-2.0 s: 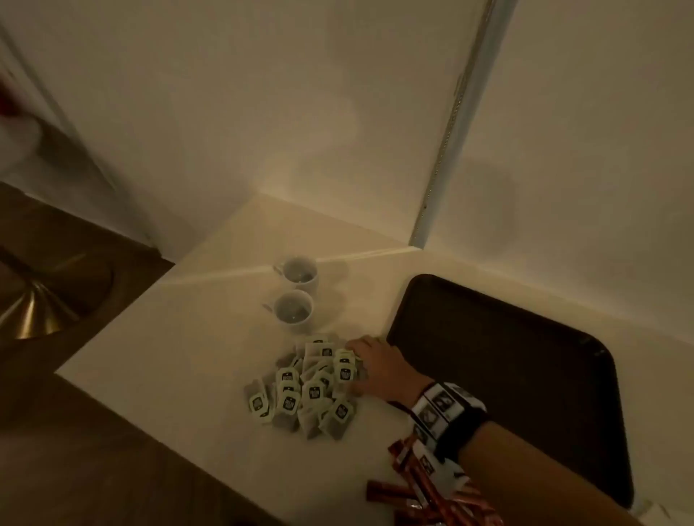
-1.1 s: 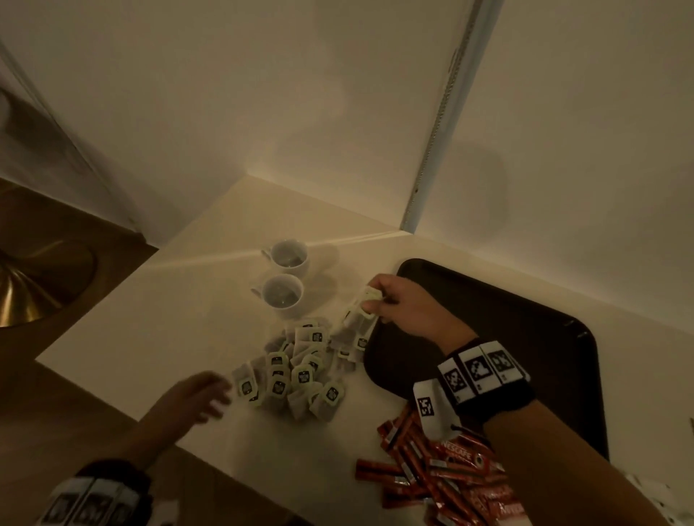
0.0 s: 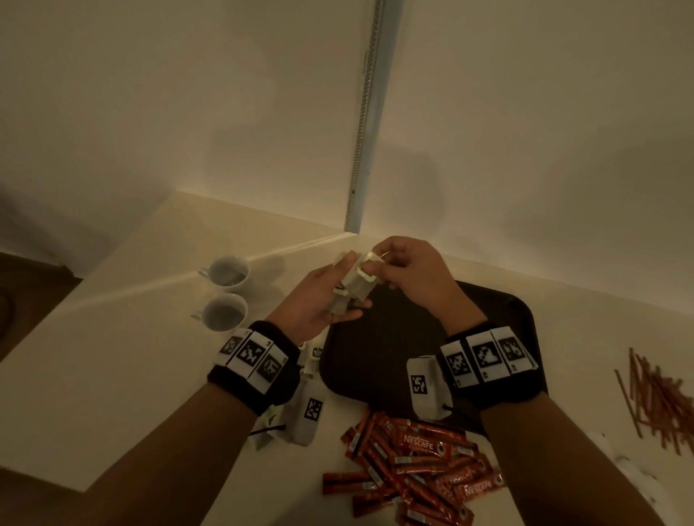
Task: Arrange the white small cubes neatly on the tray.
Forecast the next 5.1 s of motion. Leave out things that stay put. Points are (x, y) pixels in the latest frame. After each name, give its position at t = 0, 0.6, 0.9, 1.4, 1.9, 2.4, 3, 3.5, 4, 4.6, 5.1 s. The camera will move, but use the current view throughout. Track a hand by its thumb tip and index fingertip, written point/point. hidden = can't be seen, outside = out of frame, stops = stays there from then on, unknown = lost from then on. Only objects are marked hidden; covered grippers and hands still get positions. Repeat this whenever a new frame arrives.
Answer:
white tea bag with dark label: (360, 280) (378, 247) (381, 247) (385, 241) (381, 243) (370, 247) (361, 276) (366, 267) (368, 257) stops
white tea bag with dark label: hidden (352, 285) (354, 285) (359, 283) (363, 284) (345, 283) (295, 263) (295, 259) (310, 261) (345, 249) (361, 208)
left hand: (355, 251)/(372, 266) (375, 268)/(375, 264) (376, 264)/(377, 263) (374, 265)/(384, 267) (380, 264)/(386, 262) (366, 265)/(367, 265) (280, 235)/(313, 245) (273, 236)/(311, 245) (291, 237)/(329, 251) (323, 216)/(364, 229) (360, 234)/(362, 231)
right hand: (365, 266)/(371, 260) (367, 231)/(370, 222) (378, 237)/(379, 235) (380, 231)/(383, 229) (379, 233)/(377, 221) (374, 230)/(372, 227) (368, 266)/(364, 262) (373, 255)/(372, 255) (341, 226)/(342, 223) (337, 259)/(340, 233) (359, 196)/(355, 192)

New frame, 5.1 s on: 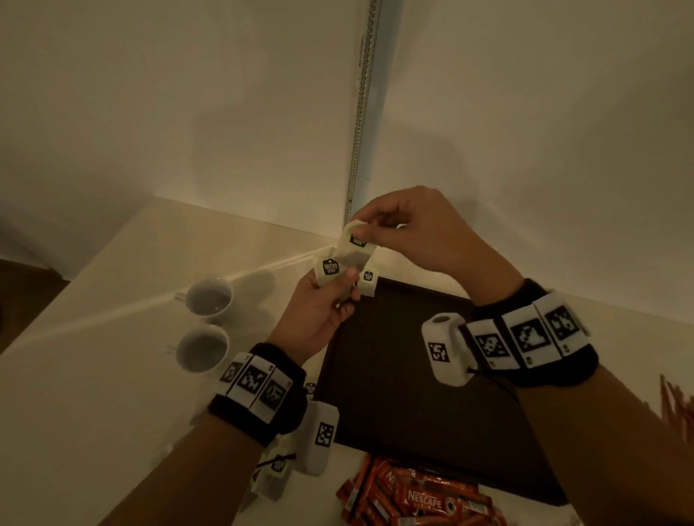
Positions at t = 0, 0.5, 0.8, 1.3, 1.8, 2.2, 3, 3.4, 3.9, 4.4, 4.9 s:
white tea bag with dark label: (355, 245) (366, 247) (367, 246) (382, 240) (387, 310) (386, 289) stops
white tea bag with dark label: (330, 270) (346, 276) (346, 275) (340, 270) (308, 267) (304, 268) (327, 265) (342, 262) (359, 232) (386, 255) (401, 308)
white tea bag with dark label: hidden hidden hidden hidden hidden hidden hidden hidden (334, 255) (317, 268) (313, 266)
left hand: (354, 270)/(358, 264) (365, 268)/(373, 268) (367, 268)/(373, 268) (361, 268)/(363, 254) (303, 250)/(321, 249) (291, 247)/(318, 252) (306, 239)/(345, 247) (334, 239)/(362, 245) (358, 259)/(365, 253) (317, 259)/(328, 254) (306, 262)/(319, 257)
right hand: (352, 228)/(348, 221) (346, 216)/(352, 216) (350, 218)/(363, 221) (377, 220)/(380, 217) (392, 298)/(390, 295) (395, 278)/(393, 277) (329, 264)/(328, 237) (343, 245)/(344, 239) (344, 209)/(346, 204) (388, 242)/(384, 235) (408, 299)/(408, 296)

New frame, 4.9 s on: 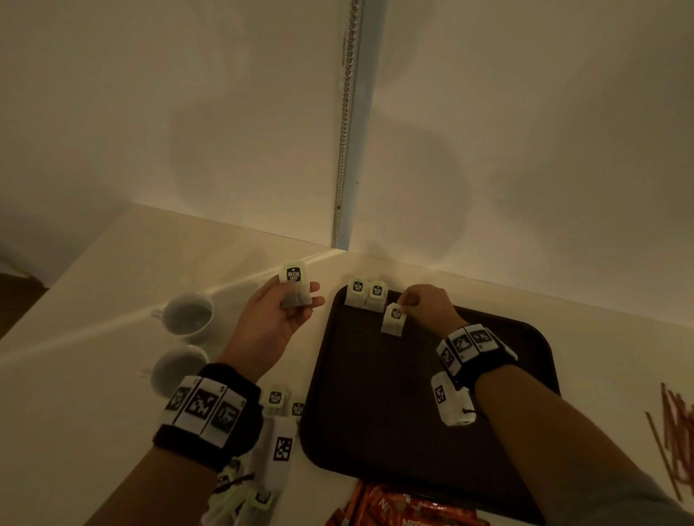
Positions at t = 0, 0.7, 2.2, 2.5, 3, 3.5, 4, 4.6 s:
white tea bag with dark label: (394, 319) (396, 299) stops
white tea bag with dark label: (295, 284) (299, 280) (348, 269) (355, 323) (354, 304) stops
left hand: (289, 277)/(303, 272) (278, 263)/(309, 262) (298, 288)/(303, 276) (240, 410)/(250, 403) (153, 503)/(165, 500) (145, 521)/(159, 512) outside outside
right hand: (400, 310)/(401, 306) (398, 281)/(401, 278) (354, 260)/(346, 252) (360, 314)/(358, 307) (360, 293)/(359, 291) (280, 383)/(278, 352) (269, 472)/(264, 404) (263, 441)/(264, 427)

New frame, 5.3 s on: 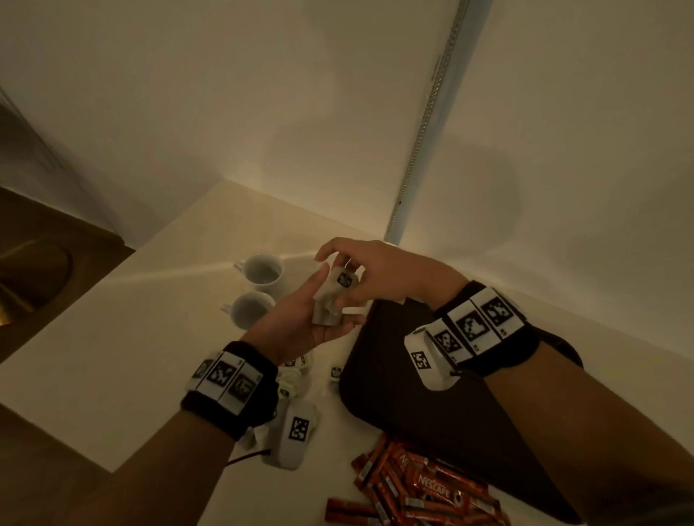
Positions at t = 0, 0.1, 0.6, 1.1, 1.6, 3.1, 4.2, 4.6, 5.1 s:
white tea bag with dark label: (337, 291) (341, 286) (386, 255) (399, 252) (399, 243) (416, 297) stops
white tea bag with dark label: hidden hidden (350, 273) (369, 270) (368, 266) (334, 266) (398, 240) (401, 236) (410, 241)
left hand: (327, 261)/(360, 278) (331, 257)/(364, 272) (383, 272)/(383, 266) (399, 269)/(405, 263) (406, 266)/(409, 255) (306, 236)/(356, 253) (410, 257)/(420, 246) (404, 256)/(414, 240) (419, 263)/(426, 239)
right hand: (335, 304)/(317, 262) (340, 292)/(328, 254) (367, 238)/(362, 229) (377, 235)/(373, 217) (390, 226)/(387, 208) (425, 286)/(423, 286) (379, 220)/(379, 219) (385, 217)/(388, 214) (394, 223)/(397, 222)

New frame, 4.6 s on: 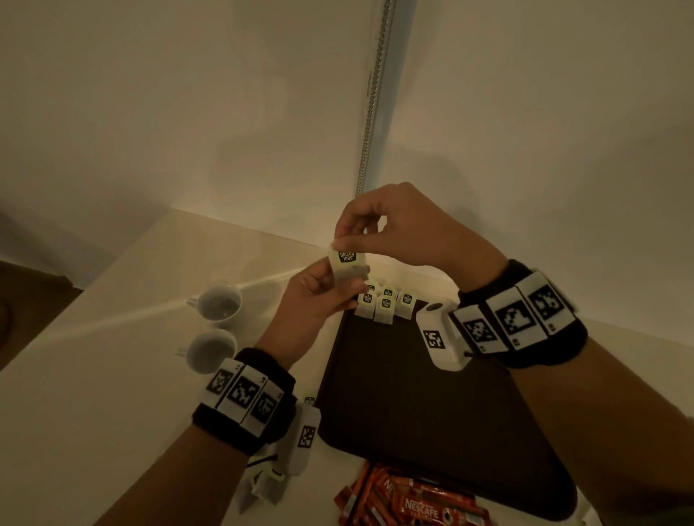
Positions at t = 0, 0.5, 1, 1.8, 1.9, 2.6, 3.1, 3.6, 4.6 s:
white tea bag with dark label: (348, 265) (359, 268) (368, 267) (407, 315) stops
white tea bag with dark label: hidden hidden hidden (250, 400) (250, 400) (250, 400) (245, 405) (251, 386) (307, 304)
left hand: (357, 281)/(366, 263) (374, 286)/(377, 261) (368, 293)/(368, 265) (211, 427)/(225, 422) (205, 432)/(220, 428) (189, 463)/(205, 460) (160, 501)/(180, 488) (169, 465)/(189, 457) (300, 285)/(318, 281)
right hand: (332, 244)/(335, 240) (342, 249)/(346, 247) (360, 248)/(362, 244) (412, 306)/(412, 304) (411, 305)/(411, 303) (286, 373)/(283, 357) (260, 404)/(266, 389) (263, 372)/(256, 359) (310, 297)/(311, 278)

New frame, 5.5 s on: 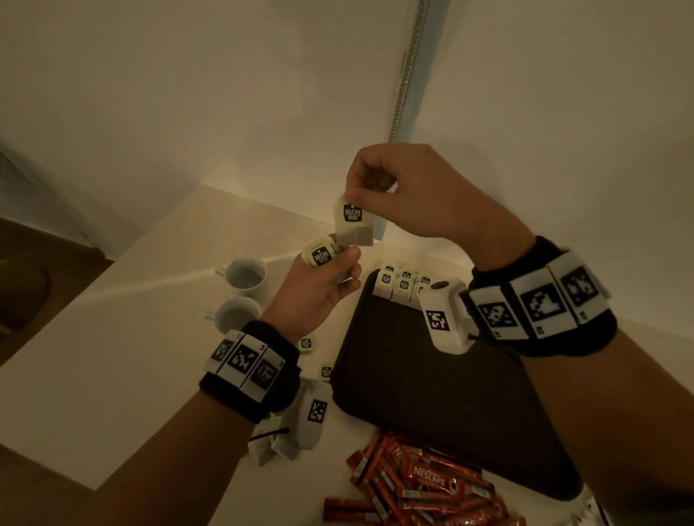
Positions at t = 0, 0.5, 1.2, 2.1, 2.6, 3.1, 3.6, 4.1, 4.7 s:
white tea bag with dark label: (352, 221) (353, 221) (387, 279) (383, 289) stops
white tea bag with dark label: (321, 255) (324, 257) (309, 275) (316, 275) (335, 266) (362, 224) (366, 217) (383, 230) (402, 306)
white tea bag with dark label: hidden hidden hidden hidden hidden (326, 251) (332, 244) (335, 261) (311, 267)
left hand: (363, 250)/(354, 246) (361, 252)/(359, 249) (286, 234)/(330, 263) (287, 237)/(338, 265) (305, 230)/(355, 252) (360, 249)/(356, 229) (370, 241)/(366, 236) (338, 223)/(355, 235) (285, 237)/(335, 255)
right hand: (347, 191)/(349, 192) (341, 216)/(347, 205) (393, 269)/(389, 263) (374, 259)/(378, 256) (327, 270)/(328, 245) (349, 203)/(350, 197) (351, 200)/(358, 191) (383, 214)/(382, 203) (410, 296)/(410, 294)

